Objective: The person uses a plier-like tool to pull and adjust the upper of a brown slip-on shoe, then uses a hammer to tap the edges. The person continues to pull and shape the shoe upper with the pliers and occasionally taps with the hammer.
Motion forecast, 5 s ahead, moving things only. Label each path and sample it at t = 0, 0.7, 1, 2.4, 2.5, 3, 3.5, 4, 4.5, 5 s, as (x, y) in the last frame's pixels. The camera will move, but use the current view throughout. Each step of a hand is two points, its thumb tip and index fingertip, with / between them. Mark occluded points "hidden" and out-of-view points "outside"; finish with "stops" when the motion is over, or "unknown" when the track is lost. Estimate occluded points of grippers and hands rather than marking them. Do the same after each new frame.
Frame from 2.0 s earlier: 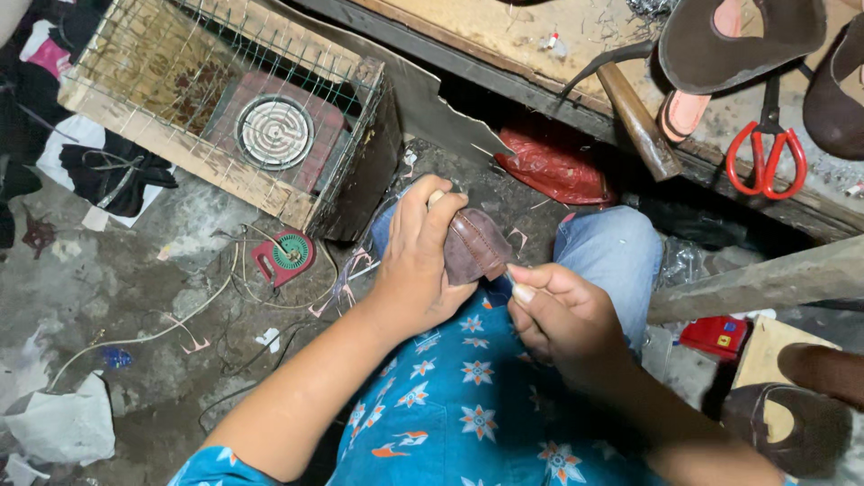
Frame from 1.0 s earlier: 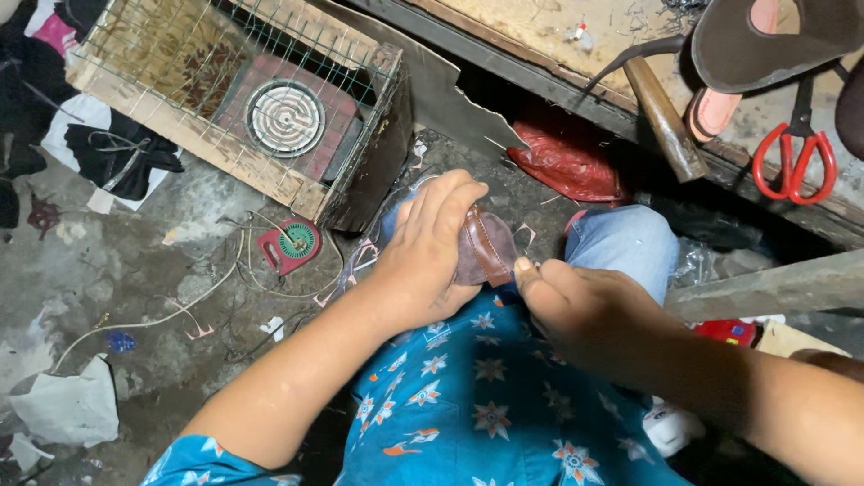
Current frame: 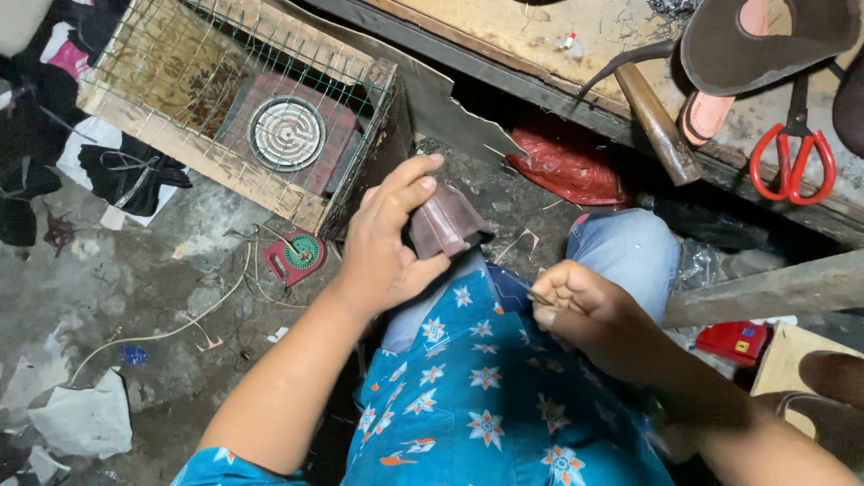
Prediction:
brown slip-on shoe on a last: (445, 223) (482, 281) (474, 271) (416, 207) (404, 208) (463, 268) (474, 293) (463, 263) (440, 232) (429, 165)
thin flat metal tool: (537, 296) (564, 255) (555, 248) (482, 269) (480, 246) (521, 207) (551, 217) (576, 226) (569, 149) (660, 45)
left hand: (451, 252)/(431, 185) (495, 309)/(473, 237) (461, 301)/(475, 231) (445, 248)/(411, 190) (439, 247)/(396, 191) (449, 296)/(410, 250) (497, 314)/(454, 221) (477, 291)/(424, 201) (455, 264)/(417, 179) (428, 148)/(395, 69)
right hand: (537, 317)/(530, 306) (525, 289)/(516, 264) (514, 277)/(508, 227) (465, 277)/(479, 228) (462, 265)/(460, 216) (499, 237)/(469, 214) (505, 272)/(493, 251) (539, 246)/(527, 241) (587, 199)/(589, 170) (651, 64)/(676, 40)

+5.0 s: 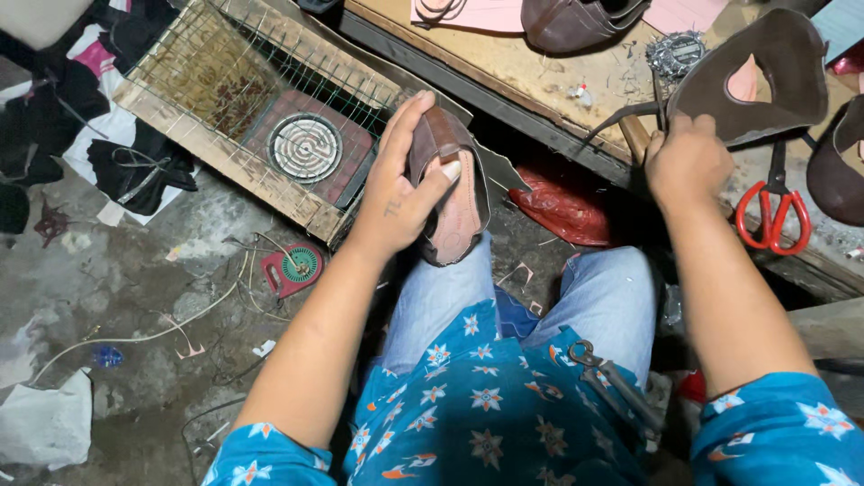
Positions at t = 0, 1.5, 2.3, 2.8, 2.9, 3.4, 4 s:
brown slip-on shoe on a last: (448, 186) (475, 294) (484, 266) (534, 266) (539, 267) (538, 255) (540, 263)
thin flat metal tool: (660, 103) (664, 127) (664, 127) hidden hidden hidden hidden
metal pincer pliers: (607, 385) (607, 385) (607, 385) (607, 385) (607, 385) (607, 385) (544, 323)
left hand: (448, 170)/(427, 97) (471, 329)/(477, 269) (400, 228)/(412, 216) (484, 274)/(473, 234) (504, 288)/(505, 238) (491, 261)/(489, 236) (483, 277)/(501, 254)
right hand: (650, 119)/(672, 101) (506, 317)/(492, 253) (555, 290)/(552, 251) (611, 247)/(611, 233) (598, 257)/(612, 238) (570, 333)/(592, 307) (528, 331)/(534, 300)

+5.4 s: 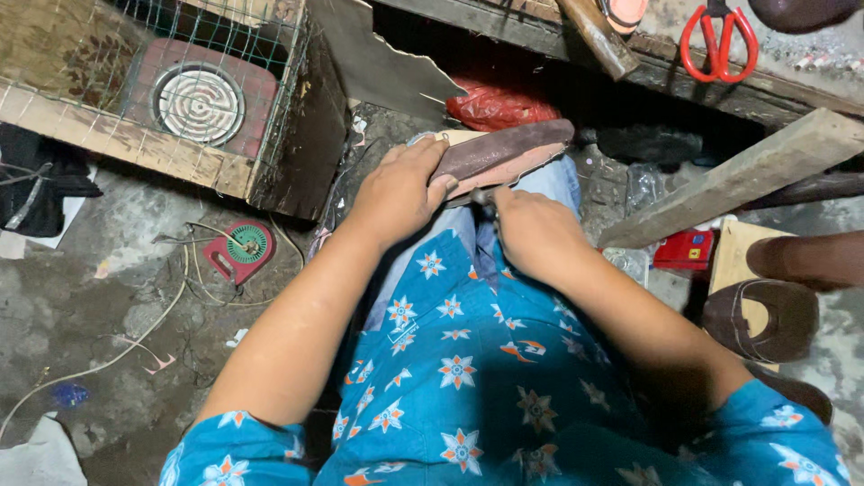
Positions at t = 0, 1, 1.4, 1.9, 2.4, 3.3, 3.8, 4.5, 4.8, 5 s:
brown slip-on shoe on a last: (494, 157) (493, 166) (493, 157) (494, 160) (500, 157) (505, 156) (498, 161) (489, 163) (483, 181) (484, 175)
metal pincer pliers: (486, 204) (529, 185) (529, 170) (512, 175) (507, 183) (521, 175) (528, 269) (565, 294) stops
wooden-handled hammer: (594, 31) (594, 31) (594, 31) (594, 31) (594, 31) (594, 31) (594, 31) (566, 8) (589, 17) (582, 127)
left hand: (452, 183)/(444, 140) (449, 204)/(446, 154) (448, 189)/(446, 144) (452, 195)/(458, 147) (486, 168)/(478, 130) (497, 156)/(485, 133) (501, 157)/(491, 127) (476, 193)/(470, 138) (472, 194)/(470, 158) (477, 192)/(478, 165)
right hand: (504, 219)/(509, 207) (521, 207)/(532, 184) (519, 190)/(532, 168) (534, 195)/(535, 183) (522, 208)/(526, 198) (514, 200)/(525, 176) (537, 296)/(529, 254) (557, 54)/(592, 9) (568, 53)/(581, 30) (562, 169)/(565, 149)

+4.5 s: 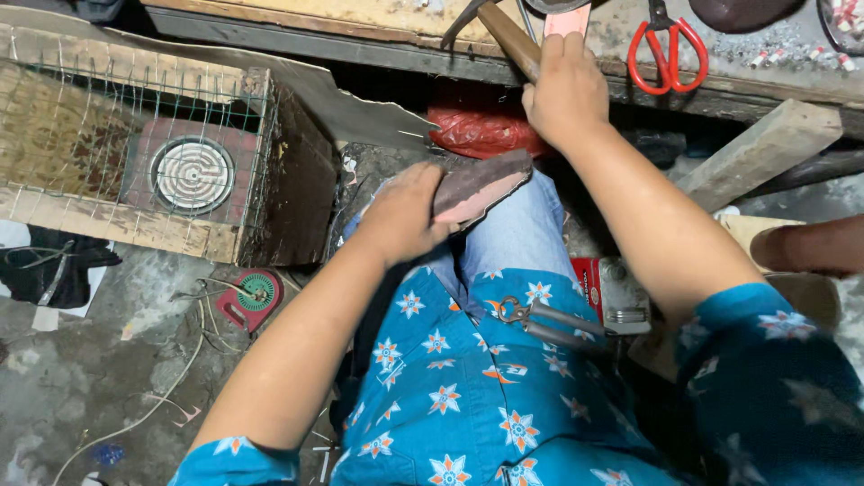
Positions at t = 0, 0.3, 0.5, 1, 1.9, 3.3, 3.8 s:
brown slip-on shoe on a last: (466, 193) (462, 211) (464, 204) (459, 214) (484, 207) (426, 209) (447, 216)
wooden-handled hammer: (514, 40) (532, 49) (548, 150) (537, 208) (522, 86) (511, 50) (511, 50)
left hand: (456, 224)/(444, 172) (452, 226)/(448, 189) (458, 222)/(458, 194) (445, 228)/(446, 194) (474, 243)/(459, 197) (341, 214)/(339, 172) (348, 212)/(380, 222)
right hand: (516, 82)/(541, 36) (521, 83)/(531, 60) (537, 192)/(537, 171) (531, 230)/(548, 208) (524, 125)/(534, 84) (543, 173)/(519, 166) (534, 188)/(511, 177)

